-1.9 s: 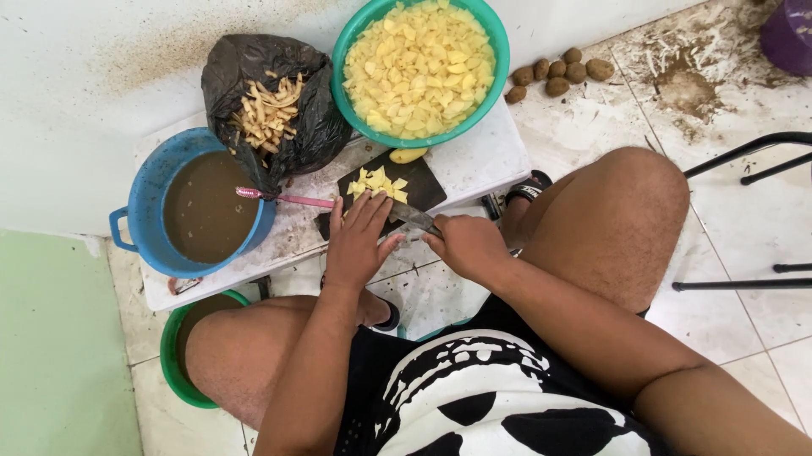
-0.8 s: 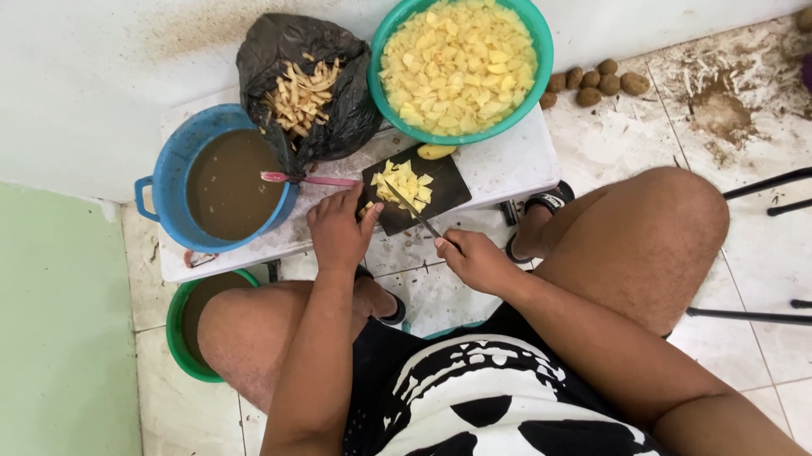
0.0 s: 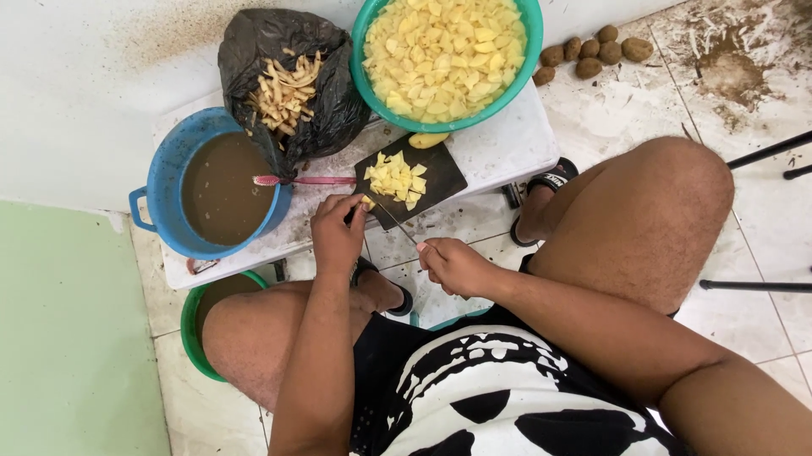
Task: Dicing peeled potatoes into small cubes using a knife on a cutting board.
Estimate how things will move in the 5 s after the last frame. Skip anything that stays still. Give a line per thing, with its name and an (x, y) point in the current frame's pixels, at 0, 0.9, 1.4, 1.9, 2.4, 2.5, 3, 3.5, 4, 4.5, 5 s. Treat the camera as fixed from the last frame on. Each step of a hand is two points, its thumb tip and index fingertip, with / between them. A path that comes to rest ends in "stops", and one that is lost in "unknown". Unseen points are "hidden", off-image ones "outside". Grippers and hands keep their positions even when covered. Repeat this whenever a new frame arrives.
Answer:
right hand: (430, 247)/(426, 271) (414, 236)/(417, 261) (426, 243)/(426, 271) (418, 242)/(420, 267) (432, 241)/(430, 265) (431, 240)/(429, 265) (426, 245)/(425, 271) (422, 244)/(424, 271) (425, 242)/(424, 269) (422, 244)/(424, 272) (413, 240)/(416, 263)

